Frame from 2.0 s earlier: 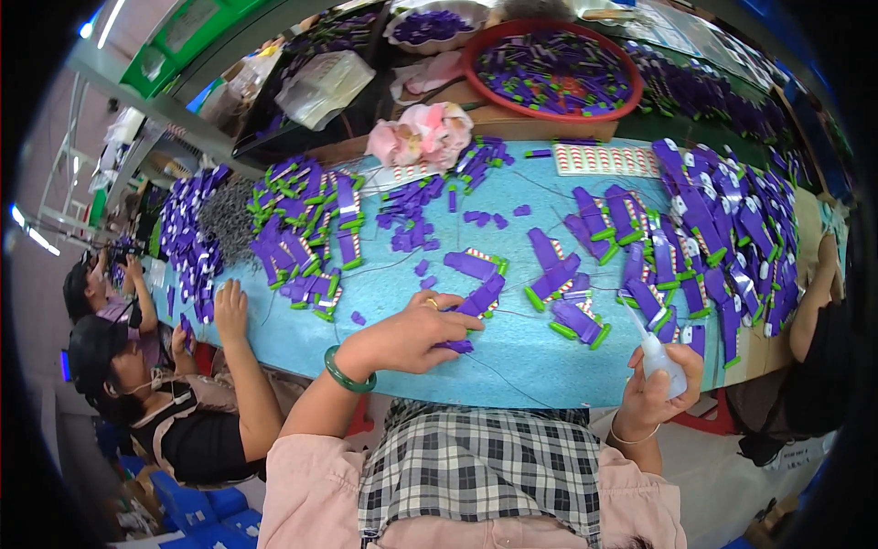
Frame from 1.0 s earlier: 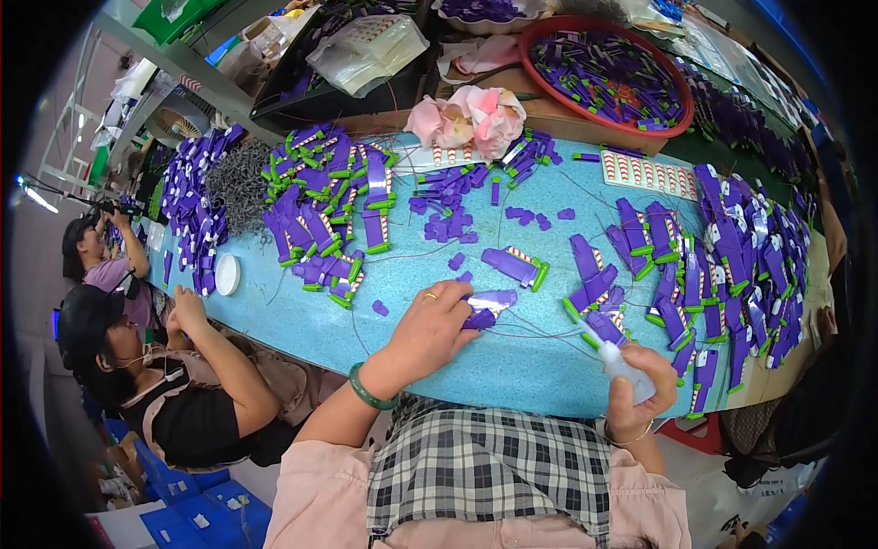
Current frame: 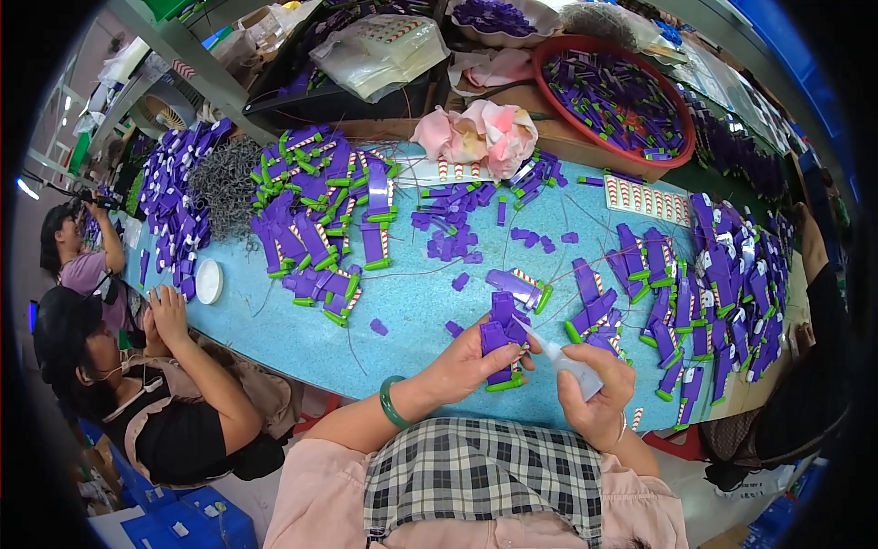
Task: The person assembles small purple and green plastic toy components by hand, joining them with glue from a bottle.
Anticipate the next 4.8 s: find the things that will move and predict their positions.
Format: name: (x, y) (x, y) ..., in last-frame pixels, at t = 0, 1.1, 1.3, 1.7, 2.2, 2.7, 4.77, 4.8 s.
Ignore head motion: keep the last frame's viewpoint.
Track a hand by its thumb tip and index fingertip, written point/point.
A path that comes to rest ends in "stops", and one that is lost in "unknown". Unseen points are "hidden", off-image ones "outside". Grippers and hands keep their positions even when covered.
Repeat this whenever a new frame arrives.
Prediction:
white glue bottle: (575, 372) (574, 372) (570, 373) (577, 372) (579, 377) (572, 374) (606, 382) (613, 384)
bunch of purple toy wings: (503, 340) (510, 333) (508, 331) (486, 326) (491, 323) (496, 325) hidden hidden
left hand: (518, 346)/(527, 333) (520, 347)/(522, 322) (520, 347)/(523, 322) (502, 339)/(516, 309) (508, 340)/(511, 303) (511, 342)/(514, 305) (338, 211)/(320, 185) (375, 222)/(364, 193)
right hand: (560, 373)/(571, 349) (559, 373)/(567, 351) (556, 375)/(564, 353) (567, 372)/(571, 353) (567, 376)/(573, 356) (557, 377)/(565, 356) (591, 383)/(603, 363) (596, 386)/(609, 365)

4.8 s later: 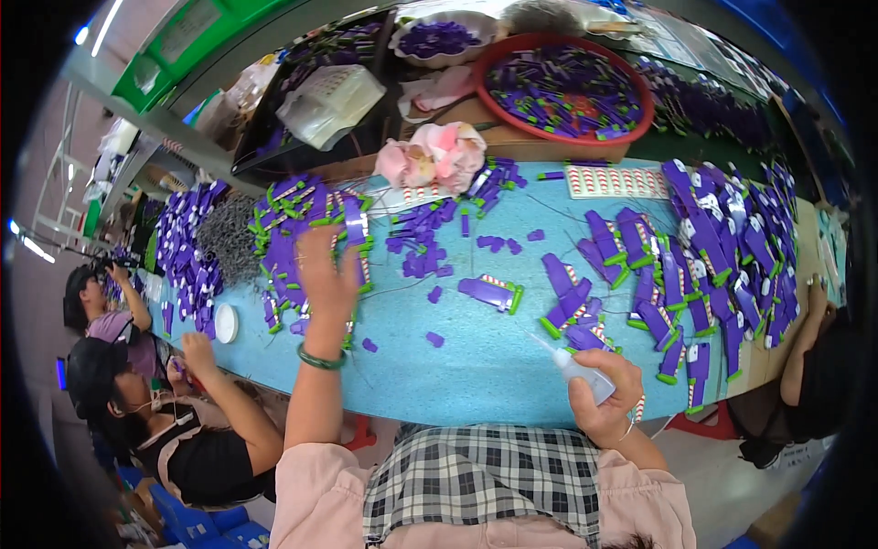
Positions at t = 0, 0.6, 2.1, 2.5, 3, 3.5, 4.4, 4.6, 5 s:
white glue bottle: (586, 376) (689, 395) (637, 396) (598, 394) (570, 356) (568, 352) (573, 363) (566, 365) (559, 364)
purple and green toy wing: (490, 292) (512, 271) hidden hidden hidden hidden hidden hidden hidden
bunch of purple toy wings: (565, 296) (565, 296) (506, 310) (491, 315) (498, 337) (499, 335) (500, 330) (491, 327) (492, 327)
left hand: (354, 252)/(339, 229) (499, 277)/(506, 273) (504, 339)/(497, 316) (487, 337)/(480, 307) (508, 353)/(520, 329) (507, 360)/(518, 328) (510, 358)/(516, 317) (502, 351)/(513, 311) (504, 354)/(513, 316)
right hand: (569, 379)/(578, 357) (684, 403)/(695, 378) (626, 403)/(637, 376) (584, 394)/(596, 372) (558, 358)/(563, 336) (556, 352)/(562, 332) (562, 363)/(563, 343) (557, 365)/(557, 346) (547, 366)/(552, 344)

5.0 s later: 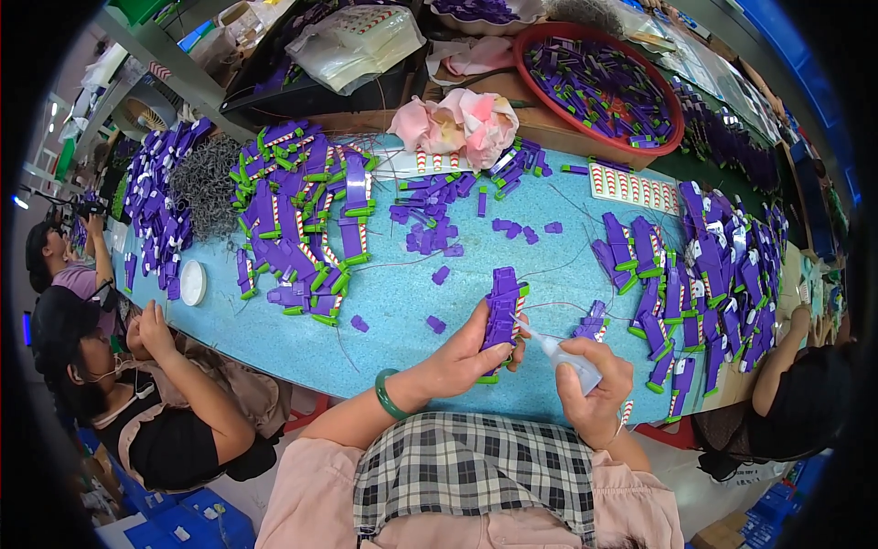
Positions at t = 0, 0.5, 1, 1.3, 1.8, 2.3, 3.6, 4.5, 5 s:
white glue bottle: (573, 365) (573, 370) (574, 375) (568, 373) (565, 377) (556, 373) (685, 408) (693, 394) (622, 341)
bunch of purple toy wings: (502, 318) (505, 310) (492, 308) (491, 307) (490, 298) (485, 297) hidden hidden hidden
small stack of purple toy wings: (591, 323) (591, 323) (591, 323) (591, 323) (591, 323) (591, 323) (591, 341) (577, 320) (544, 296)
left hand: (512, 348)/(523, 308) (513, 339)/(517, 304) (508, 335)/(515, 291) (505, 335)/(511, 291) (505, 329)/(502, 288) (498, 327)/(491, 282) (571, 354)/(586, 340) (564, 337)/(580, 320) (540, 314)/(539, 307)
right hand: (560, 366)/(568, 345) (557, 370)/(565, 349) (564, 374)/(565, 356) (554, 373)/(559, 352) (555, 376)/(557, 356) (542, 373)/(546, 352) (686, 413)/(695, 392) (691, 394)/(698, 384) (613, 350)/(621, 331)

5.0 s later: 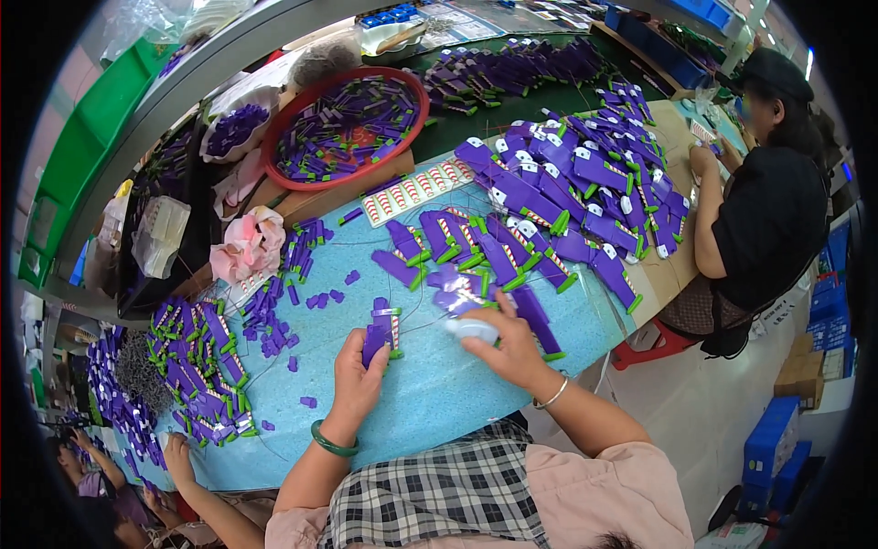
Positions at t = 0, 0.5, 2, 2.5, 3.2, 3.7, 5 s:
white glue bottle: (473, 329) (583, 248) (533, 214) (518, 218) (450, 363) (495, 333) (422, 372)
bunch of purple toy wings: hidden hidden (323, 265) (323, 265) (323, 265) (344, 282) (307, 381)
left hand: (385, 350)/(381, 345) (488, 339)/(490, 325) (415, 339)/(415, 329) (434, 363)/(438, 348) (359, 322)/(352, 307) (352, 304)/(337, 293) (332, 405)/(311, 395)
right hand: (467, 343)/(468, 320) (581, 254)/(576, 239) (535, 215)/(521, 209) (518, 220)/(506, 213) (448, 373)/(442, 350) (498, 344)/(485, 317) (422, 391)/(411, 360)

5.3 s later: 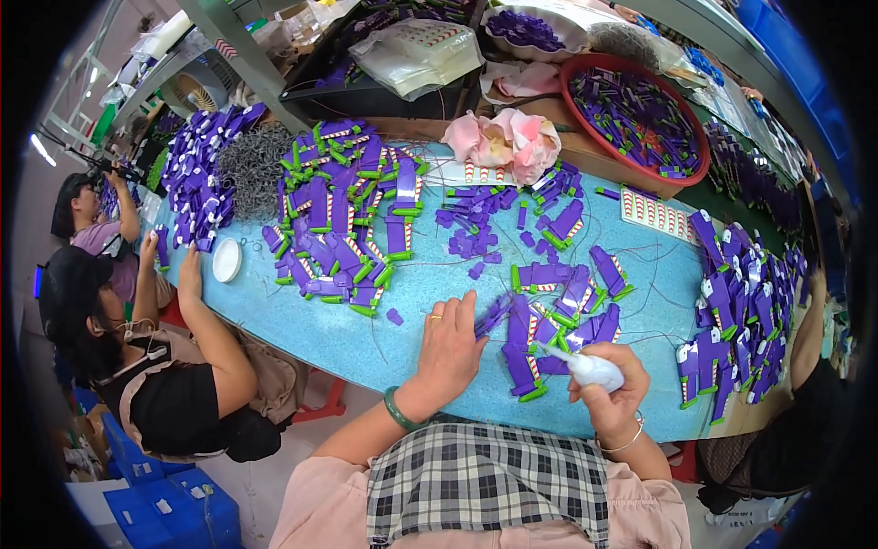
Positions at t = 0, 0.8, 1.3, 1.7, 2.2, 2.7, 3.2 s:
white glue bottle: (594, 371) (558, 342) (547, 322) (557, 348) (557, 346) (553, 348) (561, 353)
bunch of purple toy wings: (491, 316) (478, 321) (488, 332) (478, 322) (479, 325) (488, 316) (472, 310)
left hand: (479, 337)/(474, 311) (492, 345)/(505, 315) (500, 359)/(514, 334) (490, 353)/(507, 312) (490, 361)/(507, 328) (502, 350)/(507, 304) (488, 349)/(502, 296)
right hand: (581, 384)/(586, 353) (541, 349)/(551, 320) (538, 330)/(539, 301) (546, 349)/(551, 327) (546, 345)/(551, 327) (541, 351)/(548, 328) (547, 354)/(553, 332)

